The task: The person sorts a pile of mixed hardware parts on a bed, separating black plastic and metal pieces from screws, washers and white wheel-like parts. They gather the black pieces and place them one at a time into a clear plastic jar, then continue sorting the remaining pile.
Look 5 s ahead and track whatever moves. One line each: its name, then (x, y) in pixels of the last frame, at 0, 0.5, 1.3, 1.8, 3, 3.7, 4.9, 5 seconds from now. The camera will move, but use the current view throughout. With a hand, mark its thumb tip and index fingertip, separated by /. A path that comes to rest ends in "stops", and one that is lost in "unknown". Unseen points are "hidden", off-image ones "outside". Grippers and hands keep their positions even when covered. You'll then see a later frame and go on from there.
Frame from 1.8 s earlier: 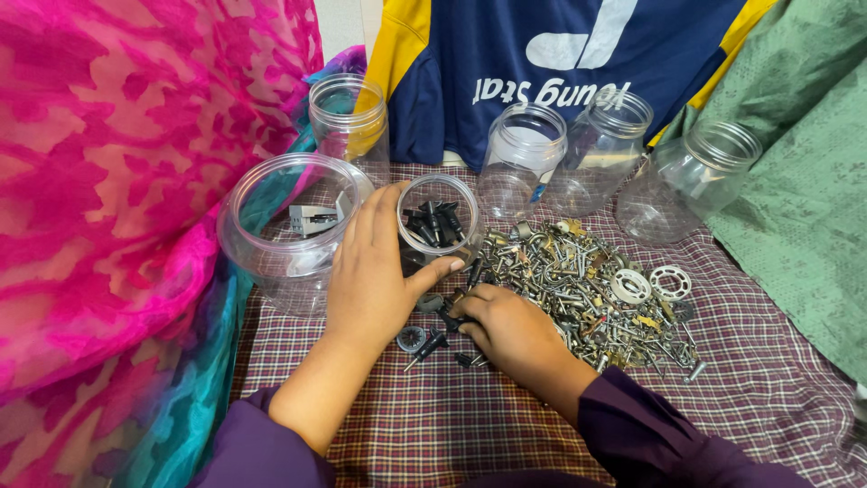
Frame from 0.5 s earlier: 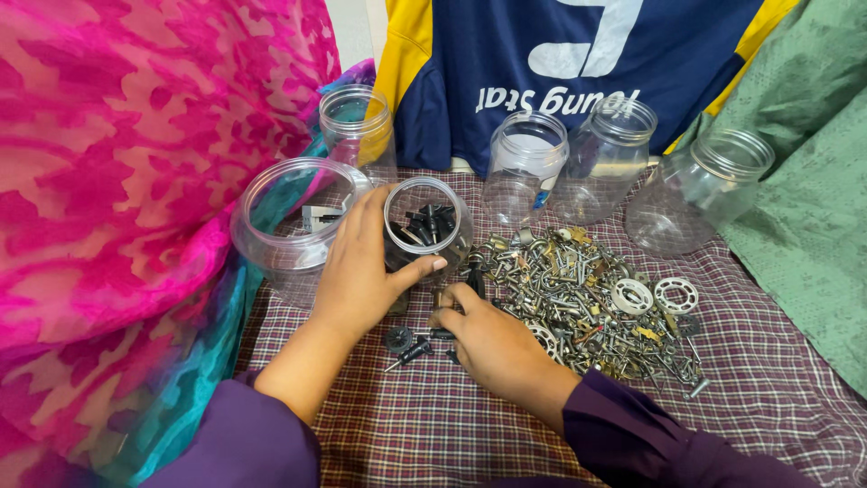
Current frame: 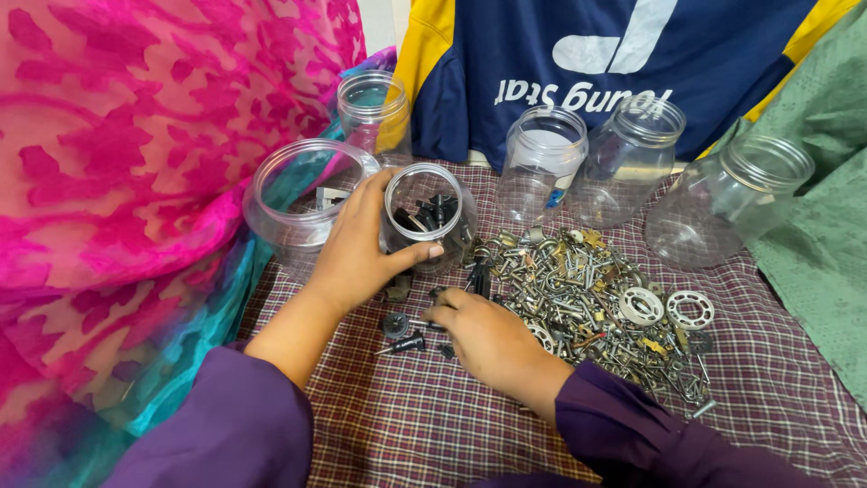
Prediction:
black plug with metal pin: (405, 346) (405, 346) (405, 346) (405, 346) (422, 337) (442, 230) (403, 209) (406, 207)
black plug with metal pin: (431, 324) (455, 257) (449, 190) (408, 223) hidden hidden hidden hidden
right hand: (458, 337)/(428, 316) (478, 252)/(453, 245) (467, 196)/(446, 175) (419, 239)/(405, 206) (435, 348)/(425, 330) (464, 250)/(444, 212) (395, 217)/(398, 192) (397, 220)/(401, 192)

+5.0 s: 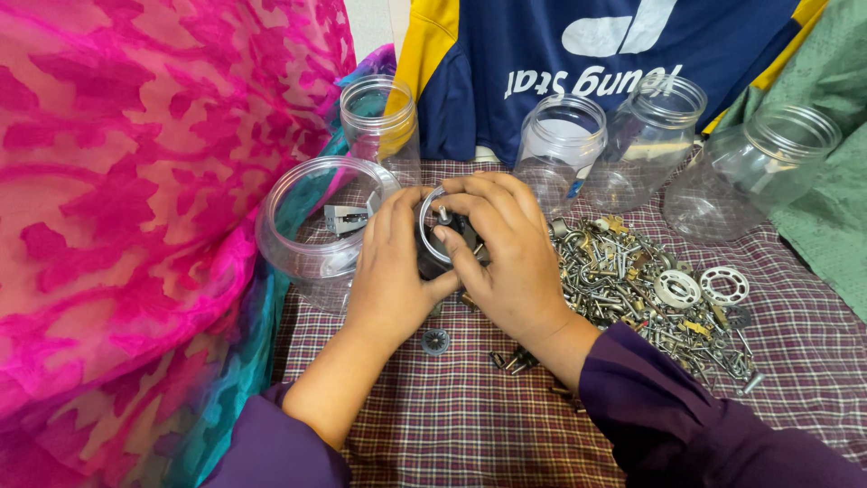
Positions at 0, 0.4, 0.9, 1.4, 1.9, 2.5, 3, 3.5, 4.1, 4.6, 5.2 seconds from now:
brass bushing: (471, 296) (471, 296) (471, 296) (475, 292) (494, 281) hidden hidden hidden hidden hidden hidden
left hand: (464, 268)/(421, 187) (450, 256)/(422, 182) (481, 273)/(414, 189) (481, 274)/(413, 189) (480, 272)/(411, 189) (466, 272)/(415, 191) (453, 271)/(418, 192) (439, 247)/(416, 188) (480, 266)/(414, 187) stops
right hand: (442, 233)/(445, 203) (449, 314)/(423, 277) (456, 396)/(443, 335) (497, 331)/(471, 291) (502, 287)/(490, 276) (460, 235)/(453, 226) (449, 270)/(426, 263) (464, 313)/(428, 278) (428, 395)/(412, 347) (440, 357)/(428, 311) (434, 363)/(421, 317)

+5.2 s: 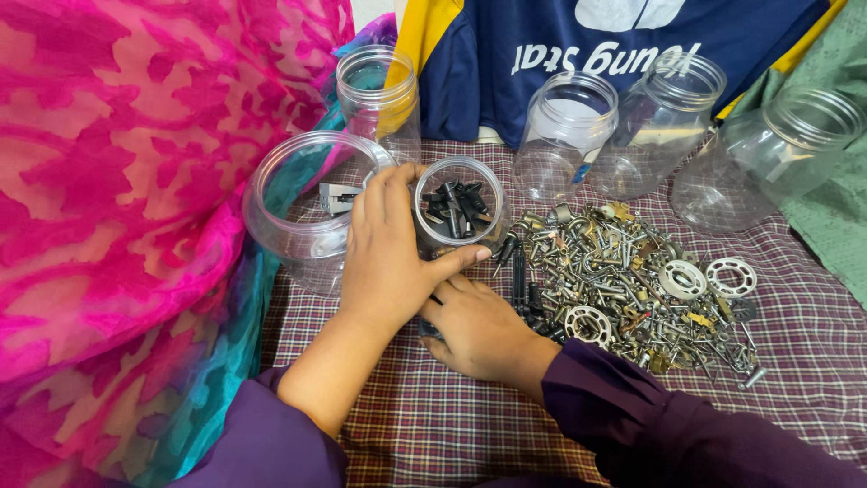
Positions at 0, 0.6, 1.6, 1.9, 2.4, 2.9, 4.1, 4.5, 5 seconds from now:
left hand: (484, 254)/(414, 166) (485, 253)/(413, 166) (483, 253)/(412, 166) (486, 255)/(412, 166) (464, 251)/(407, 164) (457, 252)/(408, 166) (483, 258)/(414, 168) (485, 257)/(412, 168) (480, 236)/(412, 153)
right hand: (430, 349)/(417, 302) (473, 343)/(444, 315) (482, 298)/(478, 280) (529, 237)/(528, 219) (450, 196)/(433, 168) (443, 222)/(419, 184) (405, 413)/(394, 350) (470, 333)/(468, 287) (522, 294)/(519, 266)

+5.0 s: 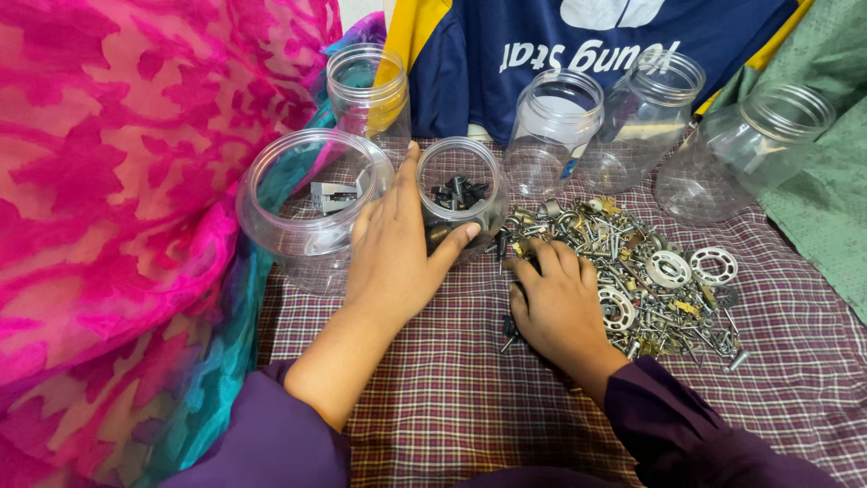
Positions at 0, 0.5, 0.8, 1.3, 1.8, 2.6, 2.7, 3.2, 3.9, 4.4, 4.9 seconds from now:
clear plastic jar of black parts: (461, 198) (459, 190) (465, 191) (465, 191) (465, 191) (465, 191) (465, 191) (465, 191) (465, 191) (465, 191) (485, 183)
long black plastic strip: (516, 279) (519, 288) (520, 292) (541, 226) (503, 135) (474, 189) stops
left hand: (473, 232)/(406, 152) (454, 234)/(416, 161) (472, 332)/(470, 262) (441, 326)/(429, 285) (428, 318)/(422, 293) (414, 322)/(420, 300) (416, 323)/(422, 301) (414, 321)/(422, 296) (396, 307)/(399, 287) (406, 300)/(406, 289) (501, 136)/(503, 96)
right hand: (514, 290)/(510, 263) (514, 293)/(510, 263) (511, 301)/(506, 267) (532, 216)/(532, 195) (507, 119)/(509, 92) (511, 255)/(506, 235) (517, 293)/(519, 269) (535, 325)/(534, 299) (549, 304)/(545, 290) (553, 311)/(539, 289) (553, 306)/(533, 288)

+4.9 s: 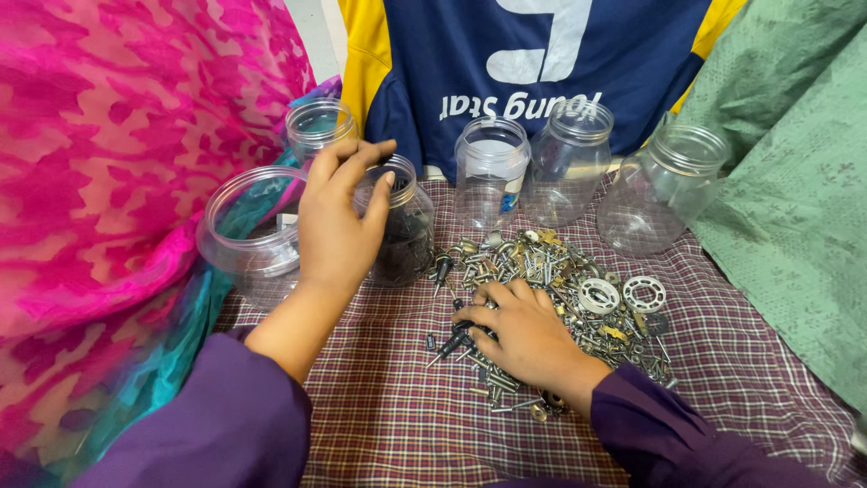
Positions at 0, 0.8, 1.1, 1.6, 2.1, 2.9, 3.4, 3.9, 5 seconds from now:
clear plastic jar of black parts: (394, 222) (388, 225) (385, 252) (382, 249) (384, 259) stops
black plug with metal pin: (451, 344) (451, 344) (451, 344) (434, 347) (440, 341) (486, 176) (393, 215) hidden hidden
left hand: (389, 181)/(386, 148) (401, 214)/(378, 202) (395, 245)/(369, 220) (417, 281)/(327, 208) (412, 312)/(331, 248) (401, 327)/(333, 269) stops
right hand: (474, 337)/(457, 320) (462, 355)/(463, 322) (463, 350)/(467, 330) (449, 363)/(426, 330) (452, 345)/(447, 324) (464, 179)/(460, 164) (389, 220)/(366, 201) (378, 232)/(385, 184) (453, 317)/(442, 298)

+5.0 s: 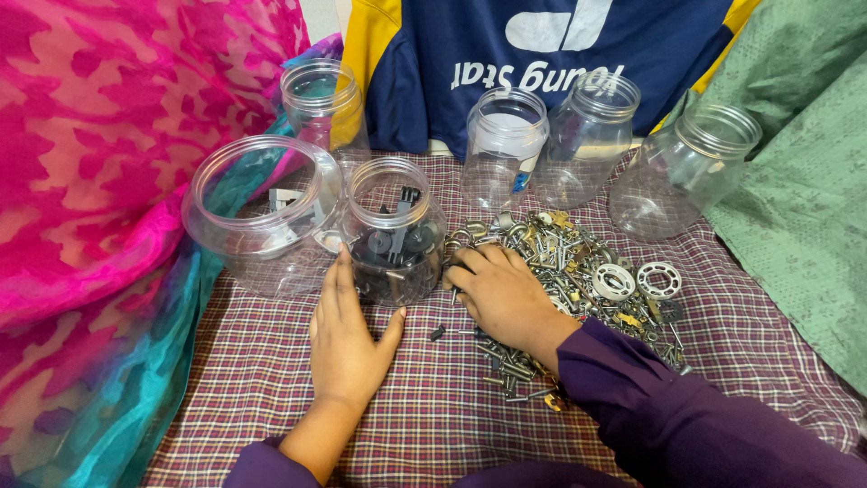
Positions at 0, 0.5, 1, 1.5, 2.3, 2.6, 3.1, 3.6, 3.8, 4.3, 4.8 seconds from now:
black knob with metal pin: (454, 262) (483, 206) (375, 182) hidden hidden hidden hidden hidden hidden hidden hidden
black ribbed cylinder piece: (491, 334) (491, 334) (491, 334) (491, 334) (483, 336) (480, 337) (464, 348) (456, 346) (449, 277) (404, 183) hidden
tiny black plastic clip: (438, 332) (438, 332) (438, 332) (438, 332) (457, 320) hidden hidden hidden hidden hidden hidden
right hand: (460, 298)/(448, 278) (466, 210)/(468, 186) (395, 177)/(382, 151) (453, 255)/(444, 220) (460, 331)/(456, 318) (479, 346)/(469, 337) (472, 357)/(448, 335) (458, 357)/(445, 343) (427, 288)/(422, 266) (381, 195)/(374, 173) (406, 197)/(365, 194)

